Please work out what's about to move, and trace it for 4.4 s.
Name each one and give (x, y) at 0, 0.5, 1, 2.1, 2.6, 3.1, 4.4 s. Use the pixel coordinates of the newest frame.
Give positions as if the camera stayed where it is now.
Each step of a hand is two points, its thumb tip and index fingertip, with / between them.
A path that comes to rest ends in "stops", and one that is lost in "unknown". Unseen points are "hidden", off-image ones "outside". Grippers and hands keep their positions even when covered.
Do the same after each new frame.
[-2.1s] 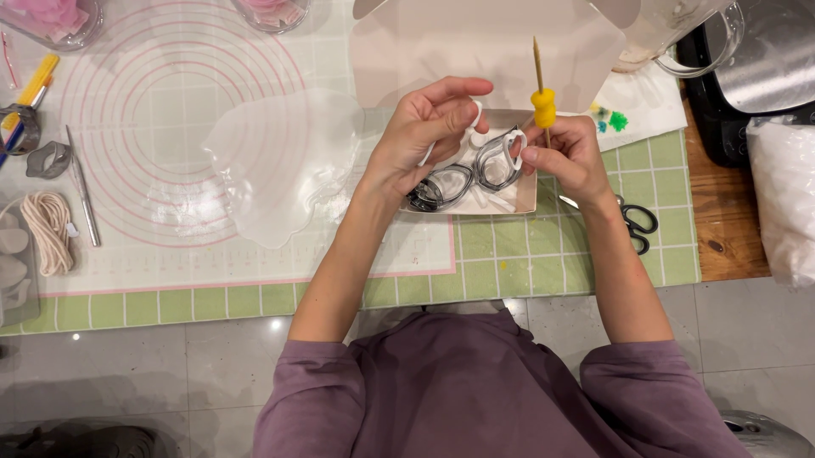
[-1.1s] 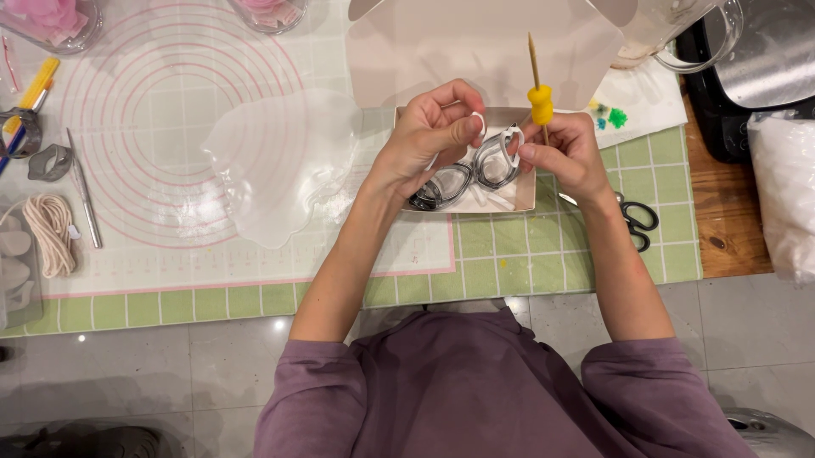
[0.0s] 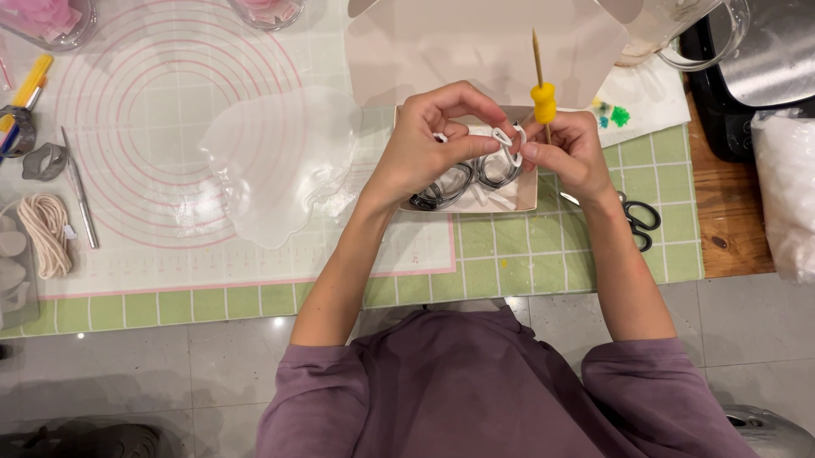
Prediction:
wooden skewer with yellow clay pieces: (544, 102) (544, 102) (545, 102) (544, 102) (558, 89) stops
left hand: (494, 145)/(496, 123) (491, 145)/(494, 126) (491, 145)/(491, 126) (490, 137)/(490, 120) (490, 177)/(492, 170) (496, 201)/(500, 199) (494, 152)/(496, 156)

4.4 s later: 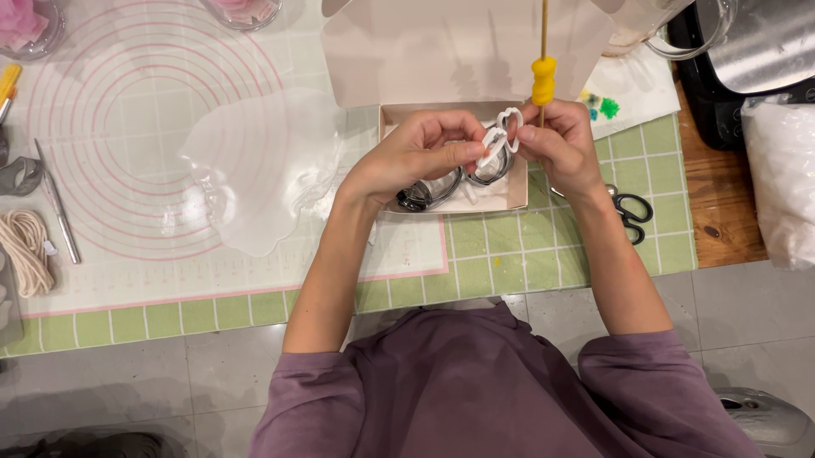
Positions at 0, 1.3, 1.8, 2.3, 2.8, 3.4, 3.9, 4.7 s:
large white notched petal cutter: (509, 129) (510, 124) (515, 124) (510, 123) (509, 125) (508, 122) (508, 115) (508, 105)
medium white petal cutter: (492, 148) (493, 149) (494, 150) (492, 147) (492, 148) (492, 144) (490, 141) (485, 127)
left hand: (481, 150)/(482, 153) (484, 147)/(483, 155) (485, 146)/(489, 155) (485, 144)/(485, 154) (484, 144)/(485, 151) (485, 140)/(485, 145) (485, 144)/(494, 124) (482, 127)/(483, 119)
right hand: (525, 131)/(514, 131) (519, 134)/(516, 128) (517, 137)/(519, 129) (512, 137)/(516, 130) (510, 139)/(514, 131) (507, 136)/(513, 125) (503, 130)/(504, 113) (509, 118)/(506, 115)

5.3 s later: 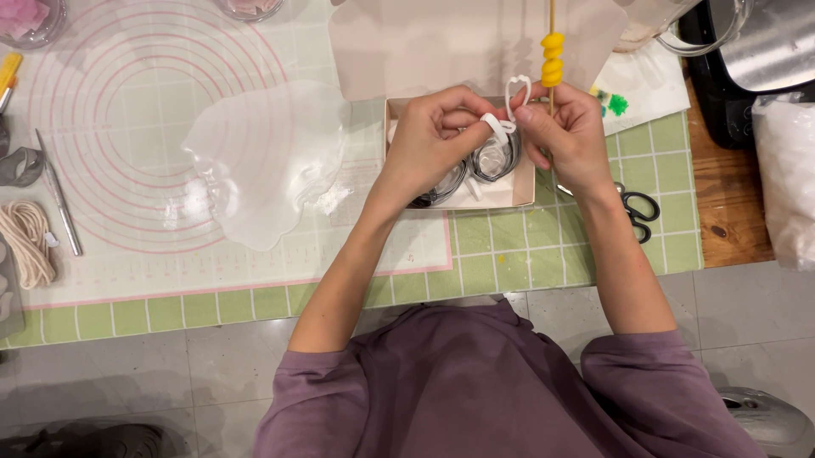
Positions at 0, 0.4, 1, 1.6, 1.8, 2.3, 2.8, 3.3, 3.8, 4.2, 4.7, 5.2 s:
left hand: (489, 122)/(493, 117) (483, 115)/(487, 111) (484, 115)/(495, 99) (486, 114)/(495, 104) (488, 118)/(494, 106) (476, 119)/(480, 115) (477, 117)/(477, 117) (478, 117)/(478, 114) (490, 117)/(485, 118) (488, 126)/(492, 105) (471, 184)/(483, 185) (456, 133)/(456, 132)
right hand: (522, 108)/(517, 106) (521, 113)/(517, 109) (514, 123)/(516, 108) (512, 118)/(514, 105) (513, 118)/(514, 105) (515, 121)/(514, 108) (511, 126)/(513, 109) (505, 125)/(514, 113) (499, 132)/(512, 114) (509, 123)/(515, 103) (505, 132)/(514, 111) (511, 129)/(517, 109)

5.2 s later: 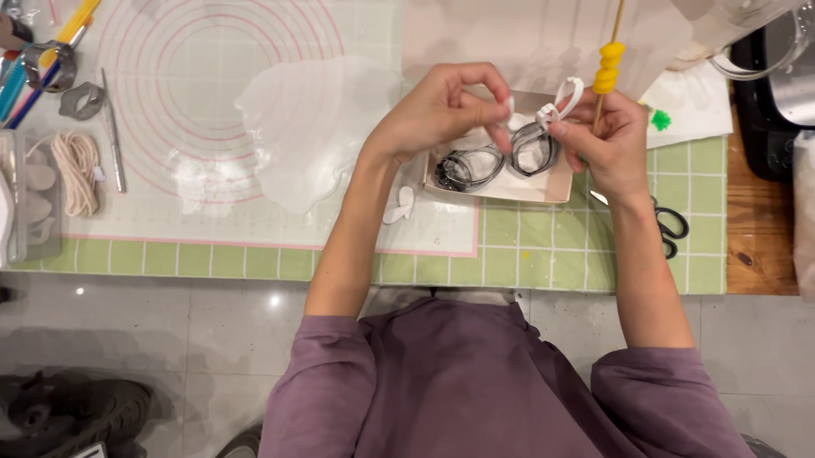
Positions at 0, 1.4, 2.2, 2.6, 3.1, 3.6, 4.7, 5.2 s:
wooden skewer with yellow clay pieces: (607, 69) (608, 62) (473, 169) (478, 162) (453, 157) (420, 139) (405, 154) (396, 149)
large white notched petal cutter: (568, 97) (567, 90) (449, 200) (452, 193) (428, 187) (402, 172) (390, 189) (372, 203)
medium white petal cutter: (546, 116) (548, 104) (444, 217) (447, 210) (423, 200) (391, 184) (347, 218) (345, 220)
small white petal cutter: (509, 108) (510, 116) (347, 208) (345, 216) stops
left hand: (507, 117)/(505, 117) (500, 112)/(504, 106) (350, 195)/(372, 193) (328, 167)/(330, 153) (337, 187)/(342, 170) (378, 190)/(380, 173) (338, 210)/(334, 204) (360, 197)/(358, 185)
right hand: (554, 125)/(563, 107) (558, 116)/(563, 101) (464, 222)/(460, 200) (463, 217)/(459, 194) (439, 208)/(437, 188) (407, 193)/(411, 177) (407, 195)/(403, 188) (407, 189)/(393, 190)

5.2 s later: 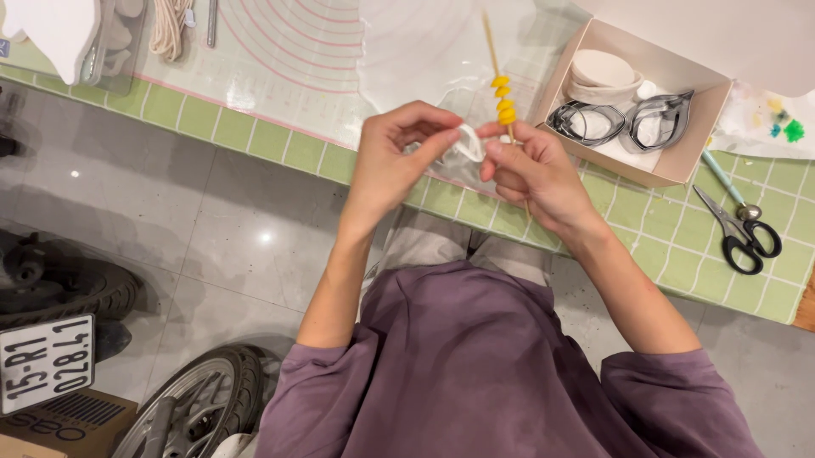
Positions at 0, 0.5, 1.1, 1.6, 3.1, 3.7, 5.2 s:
wooden skewer with yellow clay pieces: (503, 100) (492, 127) (524, 138) (530, 167) (539, 174) (551, 140) (538, 128)
large white notched petal cutter: (469, 142) (397, 162) (393, 174) stops
medium white petal cutter: (417, 155) (414, 156) (417, 150) (521, 119) (531, 140) (438, 132) (295, 51)
left hand: (450, 135)/(454, 122) (387, 148)/(384, 140) (411, 149)/(405, 137) (519, 95)/(526, 85) (529, 118)/(537, 105) (440, 127)/(446, 113) (301, 44)/(303, 23)
right hand: (497, 145)/(480, 142) (508, 157)/(480, 166) (528, 167)/(510, 168) (521, 184)/(502, 182) (523, 192)/(513, 185) (533, 175)/(522, 173) (533, 164)/(521, 161)

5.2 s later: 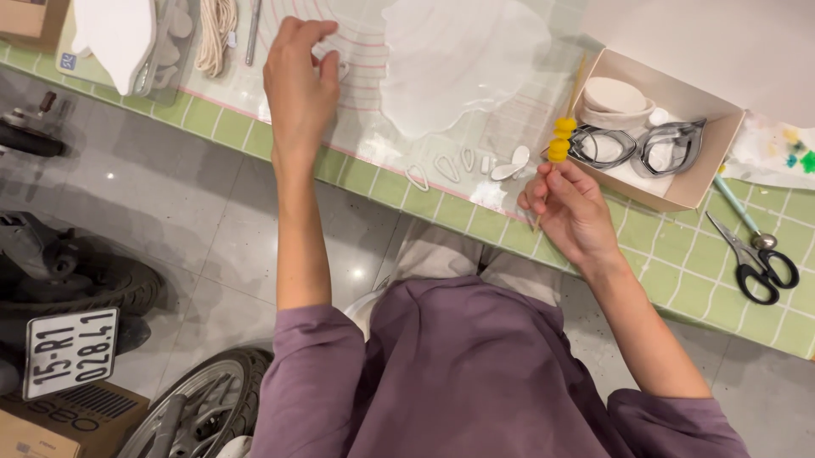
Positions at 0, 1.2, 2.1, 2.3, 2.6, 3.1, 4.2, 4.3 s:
wooden skewer with yellow clay pieces: (560, 140) (577, 174) (563, 180) (562, 179) (567, 172) (566, 167) (572, 162) (571, 161)
white teardrop petal cutter: (447, 168) (570, 131) (557, 133) (521, 133) (438, 145) (435, 161) (312, 62) (312, 62)
left hand: (338, 56)/(341, 37) (557, 143)/(599, 109) (541, 151)/(597, 102) (509, 150)/(556, 108) (434, 161)/(466, 124) (426, 168)/(456, 130) (420, 185)/(439, 162) (425, 175)/(442, 156)
right hand: (555, 175)/(543, 172) (563, 194)/(552, 184) (548, 199)/(541, 197) (548, 199)/(540, 195) (552, 194)/(541, 191) (552, 192)/(541, 185) (558, 190)/(548, 182) (557, 189)/(549, 183)

